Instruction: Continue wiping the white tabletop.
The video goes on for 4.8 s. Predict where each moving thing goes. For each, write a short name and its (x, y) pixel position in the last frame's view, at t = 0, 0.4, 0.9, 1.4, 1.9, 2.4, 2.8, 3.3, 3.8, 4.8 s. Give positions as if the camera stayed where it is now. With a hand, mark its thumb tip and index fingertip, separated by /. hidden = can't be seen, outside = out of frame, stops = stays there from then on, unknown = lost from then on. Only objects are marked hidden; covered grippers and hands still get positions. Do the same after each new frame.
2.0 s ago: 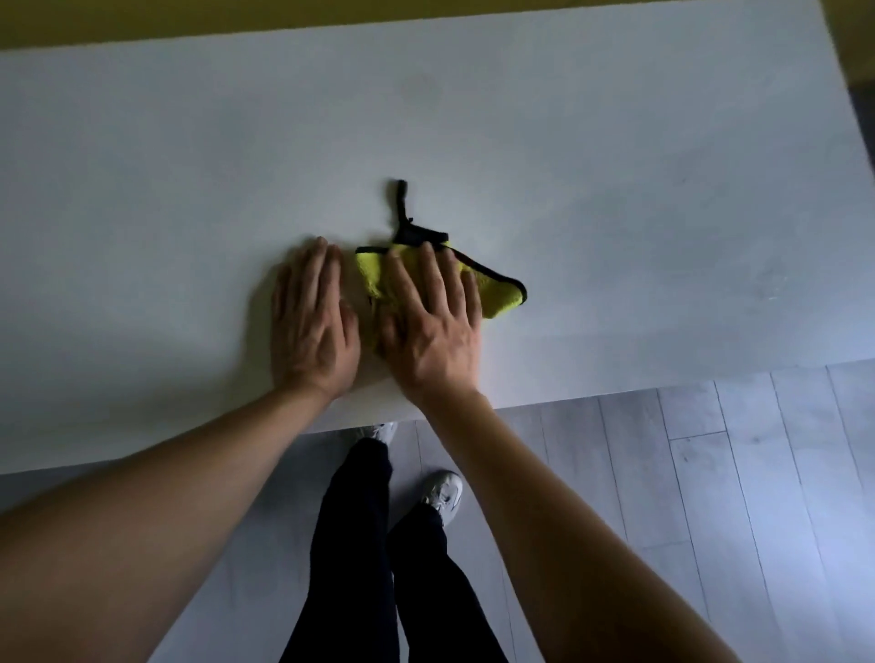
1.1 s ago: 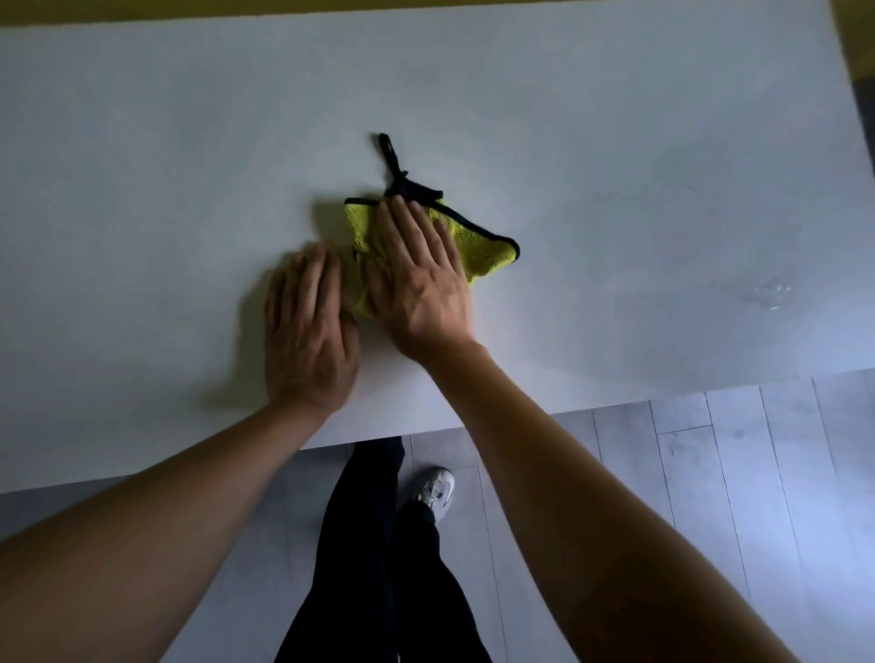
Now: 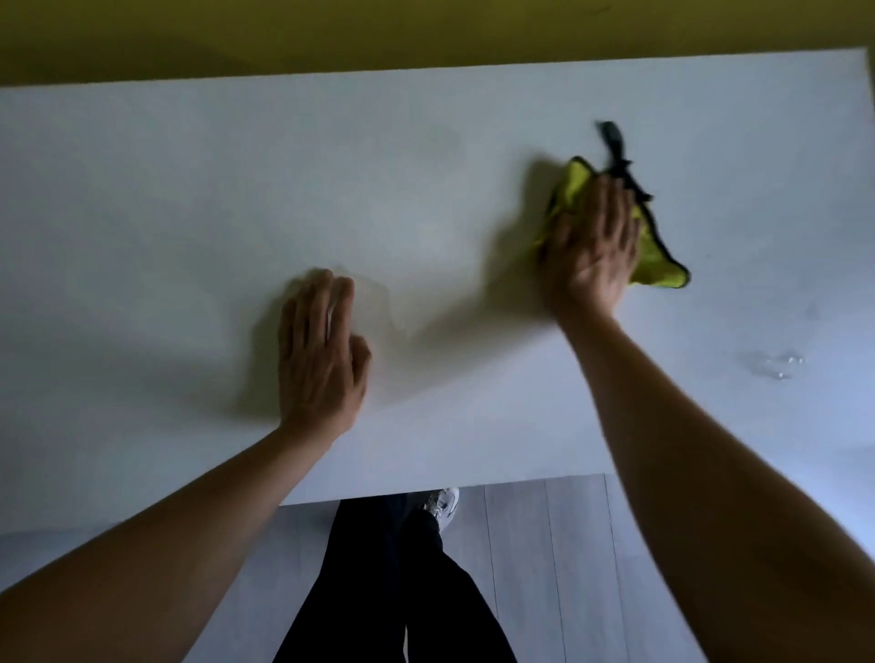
yellow cleaning cloth with black trim: (610, 230) (526, 201) (586, 161) (418, 138) (635, 99) (416, 77) (591, 66) (422, 72) (639, 64) (562, 287)
left hand: (348, 336)/(336, 278) (349, 252)/(337, 193) (347, 252)/(335, 191) (345, 250)/(331, 194) (390, 191)/(374, 137) (394, 185)/(376, 139) (393, 183)/(378, 134) (391, 184)/(375, 134) (392, 185)/(376, 132) (403, 190)/(400, 149)
right hand: (572, 215)/(609, 186) (486, 199)/(520, 163) (551, 151)/(586, 122) (372, 146)/(393, 102) (598, 88)/(625, 63) (369, 82)/(382, 64) (545, 55)/(561, 54) (379, 66)/(390, 59) (599, 56)/(610, 51) (505, 301)/(541, 255)

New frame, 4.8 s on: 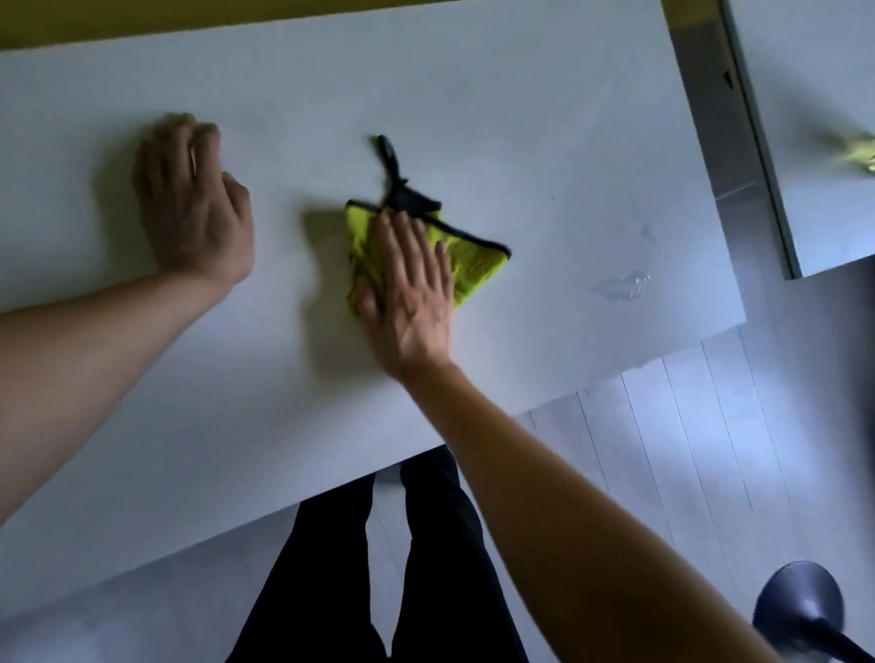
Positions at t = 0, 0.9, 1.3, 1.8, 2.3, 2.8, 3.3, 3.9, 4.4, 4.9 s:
yellow cleaning cloth with black trim: (420, 253) (718, 284) (539, 333) (718, 251) (518, 277) (687, 212) (584, 191) (493, 176) (666, 113) (470, 95)
left hand: (220, 175)/(205, 128) (463, 337)/(449, 283) (458, 337)/(443, 283) (465, 330)/(445, 282) (453, 333)/(432, 286) (457, 327)/(435, 277) (455, 329)/(434, 280) (454, 327)/(431, 278) (412, 190)/(400, 130) (402, 161)/(386, 106)
right hand: (366, 278)/(392, 223) (684, 278)/(718, 248) (499, 370)/(512, 318) (706, 248)/(729, 218) (488, 307)/(488, 256) (652, 202)/(680, 172) (547, 208)/(557, 167) (455, 205)/(455, 155) (641, 102)/(664, 72) (441, 127)/(440, 73)

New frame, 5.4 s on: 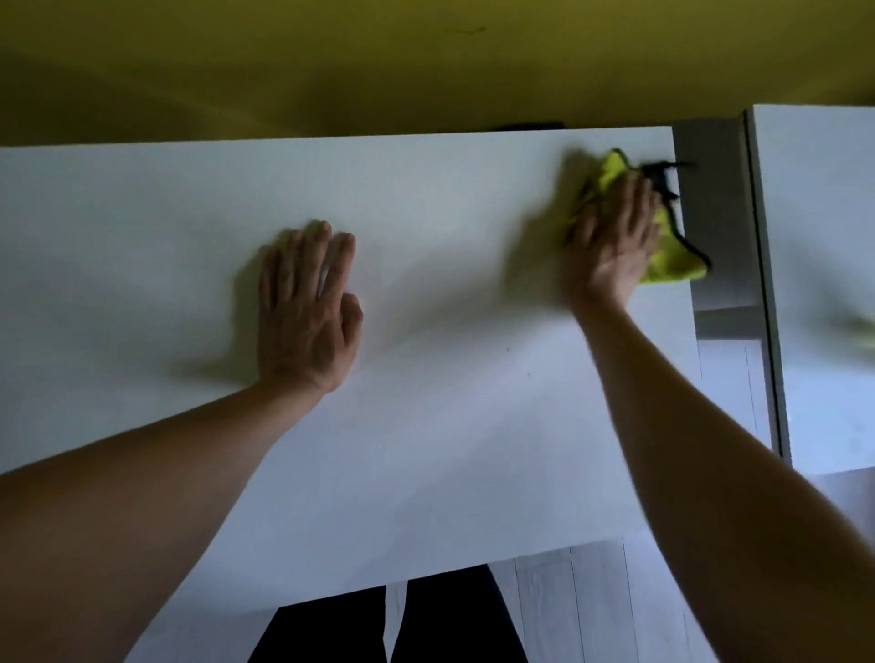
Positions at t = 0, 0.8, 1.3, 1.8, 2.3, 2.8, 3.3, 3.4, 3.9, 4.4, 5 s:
yellow cleaning cloth with black trim: (634, 226) (623, 166) (434, 146) (550, 140) (627, 135) (684, 212) (676, 142) (666, 118) (684, 266) (670, 142) (682, 276)
left hand: (344, 292)/(340, 231) (416, 262)/(404, 214) (429, 252)/(416, 211) (428, 253)/(417, 210) (429, 256)/(419, 215) (551, 305)/(562, 252) stops
right hand: (597, 209)/(632, 180) (578, 158)/(599, 125) (390, 134)/(395, 117) (499, 128)/(513, 122) (584, 124)/(590, 123) (685, 214)/(690, 216) (664, 158)/(688, 143) (661, 127)/(684, 114) (669, 286)/(693, 270) (652, 163)/(680, 142) (667, 291)/(689, 274)

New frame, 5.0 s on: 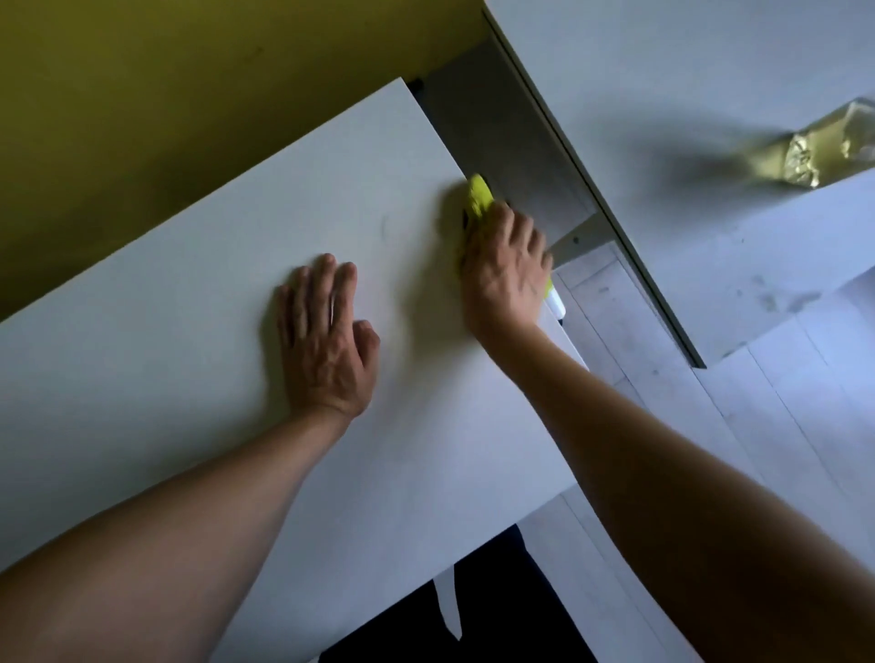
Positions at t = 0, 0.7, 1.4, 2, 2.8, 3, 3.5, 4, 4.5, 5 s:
yellow cleaning cloth with black trim: (487, 221) (592, 375) (608, 406) (607, 446) (618, 436) (521, 501) (576, 464) (408, 581) (524, 501) outside
left hand: (356, 320)/(338, 264) (353, 319)/(341, 269) (358, 321)/(343, 267) (370, 496)/(380, 438) (369, 492)/(383, 438) (369, 491)/(383, 438) (368, 488)/(386, 439) (365, 492)/(384, 443) (175, 636)/(201, 576) (178, 635)/(203, 578)
right hand: (476, 246)/(498, 214) (582, 382)/(596, 365) (599, 418)/(616, 399) (602, 448)/(638, 453) (608, 439)/(648, 449) (505, 502)/(555, 515) (567, 465)/(606, 477) (385, 588)/(442, 590) (510, 503)/(557, 514) outside

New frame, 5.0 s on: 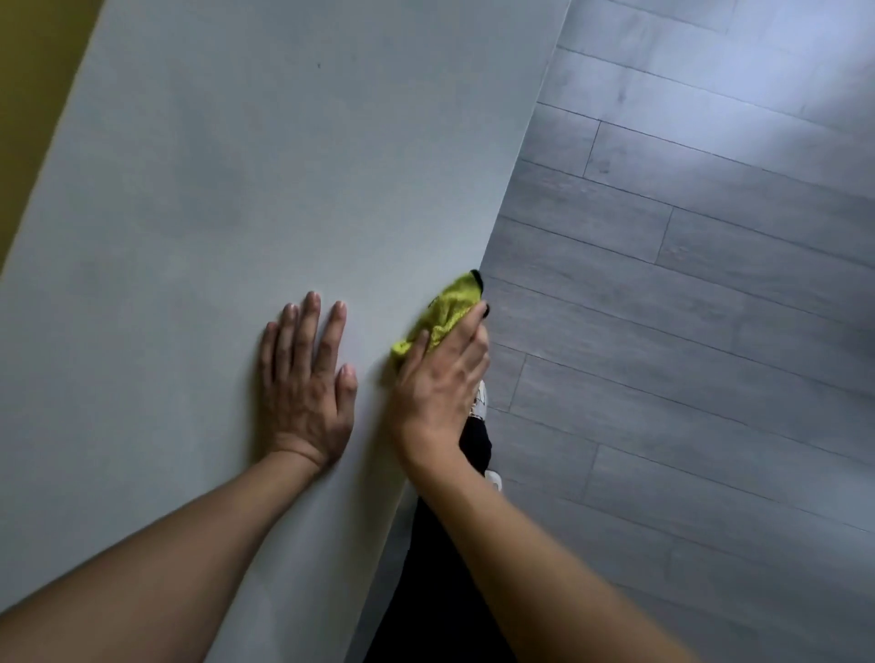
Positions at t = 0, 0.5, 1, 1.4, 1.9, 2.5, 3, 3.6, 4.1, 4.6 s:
yellow cleaning cloth with black trim: (447, 317) (494, 174) (427, 376) (475, 225) (387, 489) (401, 442) (353, 587) (335, 639) (340, 622) outside
left hand: (345, 361)/(330, 305) (343, 362)/(330, 305) (342, 359)/(330, 303) (344, 361)/(332, 304) (302, 451)/(290, 398) outside outside outside outside outside
right hand: (426, 327)/(484, 307) (481, 179)/(532, 168) (407, 385)/(461, 361) (464, 230)/(516, 214) (367, 510)/(425, 478) (385, 458)/(441, 432) (331, 604)/(391, 575) (313, 662)/(374, 625) (323, 643)/(383, 607) outside

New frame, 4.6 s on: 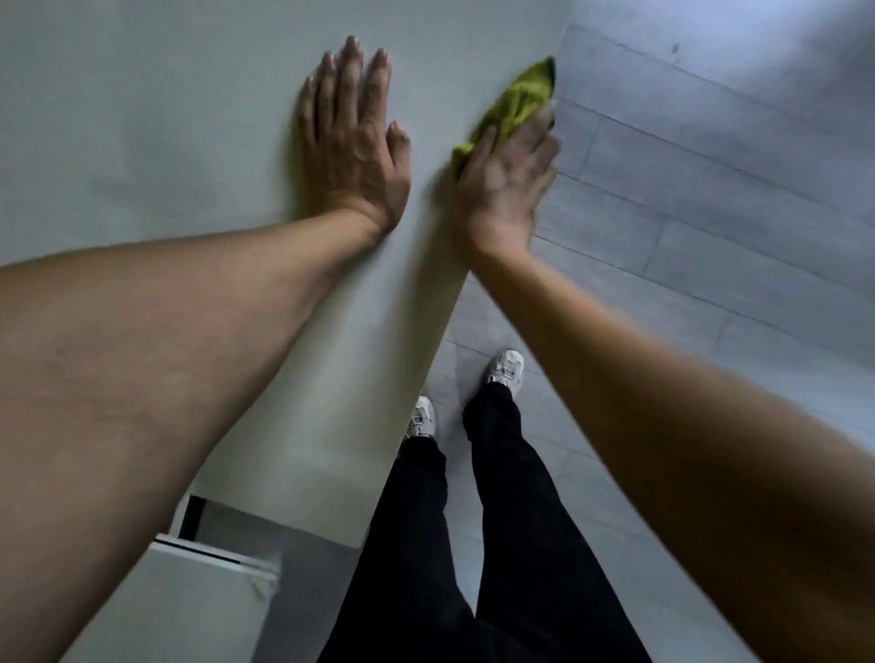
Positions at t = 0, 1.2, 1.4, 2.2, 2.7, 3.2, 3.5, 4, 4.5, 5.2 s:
yellow cleaning cloth with black trim: (514, 112) (382, 449) (387, 429) (362, 302) (238, 240) (203, 237) (168, 321) (306, 530) (161, 479) (52, 444)
left hand: (396, 126)/(371, 45) (303, 407)/(289, 353) (297, 409)/(289, 353) (290, 405)/(254, 356) (289, 409)/(252, 359) (286, 417)/(234, 389) (353, 418)/(305, 450) (366, 419)/(321, 447) (366, 422)/(314, 451) (360, 411)/(314, 443)
right hand: (494, 126)/(555, 105) (362, 464)/(419, 429) (375, 444)/(427, 413) (335, 340)/(309, 287) (240, 304)/(185, 245) (234, 305)/(172, 273) (218, 370)/(158, 373) (353, 556)/(341, 556) (215, 517)/(200, 504) (87, 492)/(85, 470)

